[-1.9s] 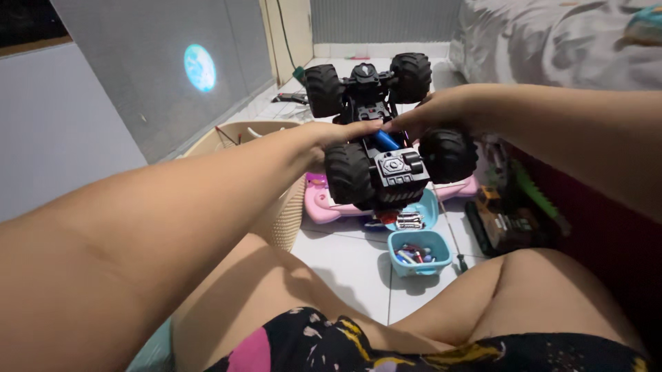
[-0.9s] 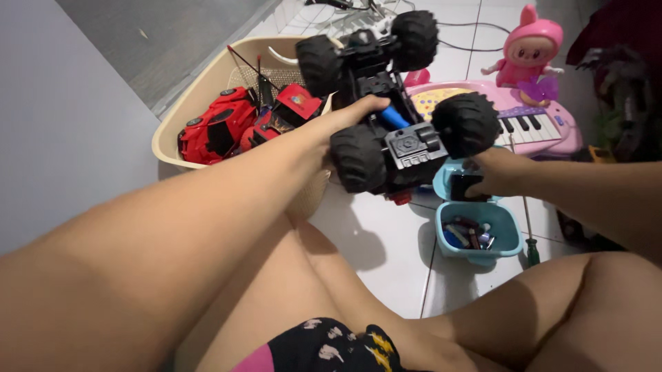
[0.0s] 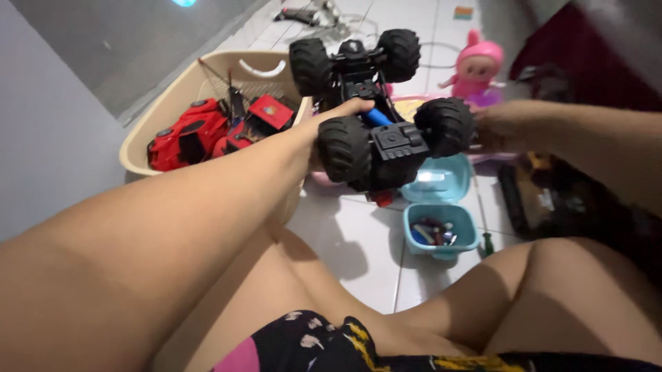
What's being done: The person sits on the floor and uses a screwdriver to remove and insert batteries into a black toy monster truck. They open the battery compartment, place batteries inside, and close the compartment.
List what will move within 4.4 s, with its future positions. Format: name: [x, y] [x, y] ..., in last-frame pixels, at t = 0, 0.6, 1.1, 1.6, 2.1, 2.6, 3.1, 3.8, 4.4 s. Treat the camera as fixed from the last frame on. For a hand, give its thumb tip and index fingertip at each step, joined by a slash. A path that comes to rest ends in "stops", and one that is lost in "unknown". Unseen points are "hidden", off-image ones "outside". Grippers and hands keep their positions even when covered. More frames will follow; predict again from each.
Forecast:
black and purple toy monster truck: [376, 116] [445, 98] [471, 68] [446, 66] [454, 71] [464, 82] [462, 88] [466, 78] [457, 65]
black battery compartment cover: [462, 155] [586, 24] outside hidden hidden hidden hidden hidden [513, 111]
left hand: [373, 96]/[384, 129] [420, 40]/[466, 119] outside/[539, 93] outside/[513, 87] outside/[517, 89] [416, 3]/[515, 78] outside/[525, 94] [474, 28]/[517, 119] [450, 44]/[493, 98]
right hand: [465, 121]/[458, 127] [538, 18]/[520, 19] outside/[537, 3] outside [509, 11]/[490, 0] [489, 22]/outside [467, 38]/[454, 16] [490, 31]/outside [468, 32]/[460, 68]

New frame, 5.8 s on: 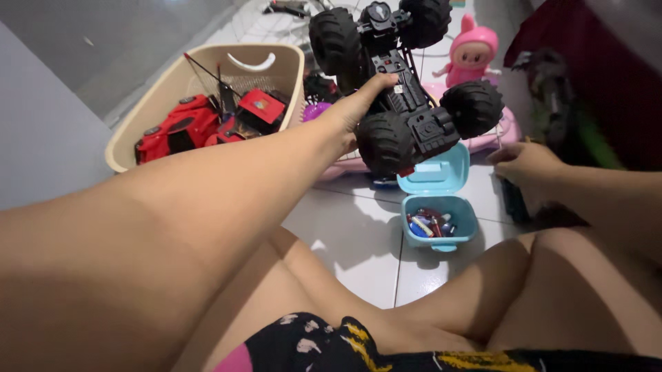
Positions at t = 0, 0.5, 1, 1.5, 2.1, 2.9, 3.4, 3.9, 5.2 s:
black and purple toy monster truck: [401, 91] [379, 39] [353, 38] [355, 40] [349, 43] [345, 40] [345, 47] [349, 22] outside
black battery compartment cover: [407, 94] [386, 62] [368, 54] [370, 57] [363, 58] [359, 56] [357, 66] [362, 42] hidden
long green-handled screwdriver: [504, 174] [567, 43] outside outside outside outside outside outside outside
left hand: [393, 77]/[402, 95] [387, 33]/[374, 30] [359, 35]/[363, 46] [360, 39]/[360, 49] [352, 40]/[353, 50] [349, 38]/[350, 46] [353, 43]/[344, 42] [358, 14]/[340, 14] outside
right hand: [497, 170]/[492, 163] [558, 66]/[547, 69] outside outside outside outside outside outside outside

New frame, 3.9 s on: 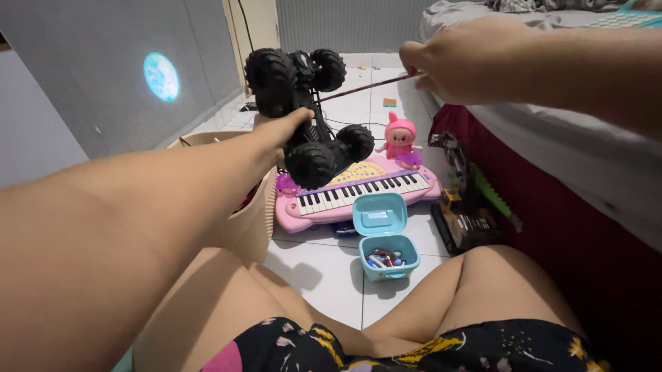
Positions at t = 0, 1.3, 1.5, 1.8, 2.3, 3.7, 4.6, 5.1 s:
black and purple toy monster truck: [306, 116] [298, 59] [300, 92] [311, 119] [319, 127] [325, 173] [336, 170] [325, 175]
black battery compartment cover: [316, 127] hidden hidden hidden hidden hidden [344, 177] [333, 184]
long green-handled screwdriver: [407, 77] [409, 45] [399, 91] [407, 111] [419, 122] [420, 169] [441, 175] [437, 174]
left hand: [311, 111]/[300, 111] [306, 60]/[287, 60] [307, 91]/[294, 85] [318, 116]/[298, 105] [325, 126]/[305, 110] [330, 170]/[320, 157] [335, 161]/[333, 167] [327, 167]/[325, 176]
right hand: [425, 84]/[429, 66] [442, 52]/[429, 48] [416, 109]/[418, 92] [428, 118]/[434, 110] [443, 131]/[442, 123] [435, 176]/[436, 164] [448, 191]/[455, 181] [454, 184]/[458, 173]

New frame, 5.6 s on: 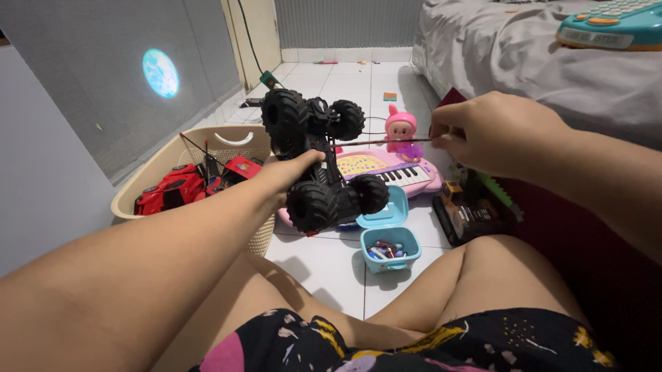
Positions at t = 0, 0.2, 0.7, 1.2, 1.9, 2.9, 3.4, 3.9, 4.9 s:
black and purple toy monster truck: [319, 160] [320, 159] [325, 159] [326, 159] [324, 167] [321, 151] [321, 156] [325, 142] [326, 139]
long green-handled screwdriver: [419, 139] [421, 140] [424, 136] [427, 137] [426, 146] [423, 160] [415, 172] [400, 139] [390, 139]
left hand: [322, 154]/[317, 153] [323, 153]/[319, 155] [325, 152]/[327, 163] [326, 153]/[327, 167] [331, 167]/[323, 157] [323, 155]/[318, 142] [325, 161]/[298, 135] [329, 149]/[316, 130] [332, 145]/[323, 132]
right hand: [441, 147]/[440, 137] [441, 145]/[441, 132] [444, 141]/[446, 129] [452, 143]/[451, 133] [452, 141]/[445, 140] [418, 164]/[428, 169] [401, 165]/[410, 179] [405, 144]/[411, 132] [393, 138]/[402, 143]

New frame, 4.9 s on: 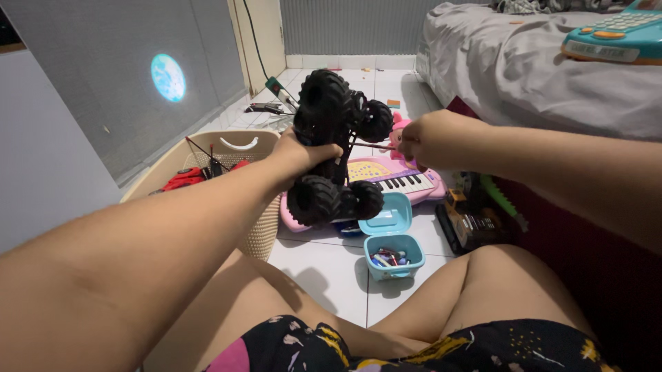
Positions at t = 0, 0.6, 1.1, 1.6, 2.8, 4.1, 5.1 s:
black and purple toy monster truck: [333, 147] [337, 155] [343, 146] [368, 139] [341, 148] [328, 153] [327, 156]
black battery compartment cover: hidden [342, 167] [347, 149] [370, 142] [349, 154] [338, 159] hidden
long green-handled screwdriver: [397, 149] [420, 162] [435, 98] [424, 101] [424, 149] [386, 137] [390, 148]
left hand: [338, 153]/[330, 140] [338, 152]/[335, 148] [329, 119]/[355, 138] [351, 112]/[375, 128] [338, 125]/[345, 141] [327, 129]/[330, 139] [335, 143]/[295, 120]
right hand: [400, 147]/[408, 153] [407, 157]/[411, 166] [408, 77]/[417, 94] [394, 121]/[389, 129] [430, 146]/[423, 148] [392, 139]/[384, 136] [399, 153]/[396, 154]

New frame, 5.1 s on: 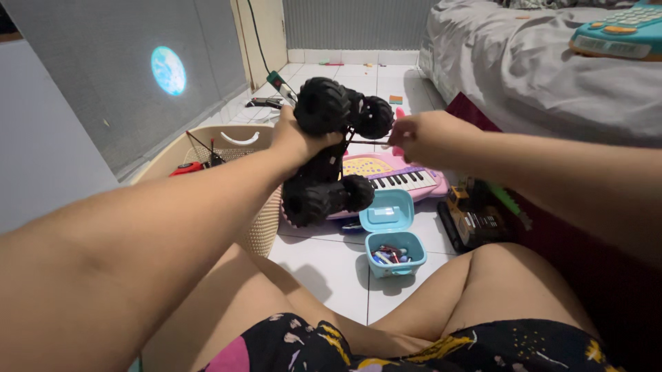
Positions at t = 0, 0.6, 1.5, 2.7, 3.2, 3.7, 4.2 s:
black and purple toy monster truck: [329, 151] [353, 136] [354, 169] [385, 162] [358, 166] [348, 153] [348, 119]
long green-handled screwdriver: [393, 144] [426, 166] [440, 245] [434, 247] stops
left hand: [338, 138]/[298, 113] [359, 121]/[320, 103] [358, 159]/[326, 147] [342, 154]/[325, 133] [354, 193]/[347, 194] [352, 181]/[354, 175] [365, 154]/[360, 143]
right hand: [402, 148]/[400, 150] [406, 146]/[396, 145] [431, 217]/[435, 216] [402, 134]/[396, 157] [365, 145]/[363, 164] [363, 137]/[374, 156] [365, 103]/[355, 139]

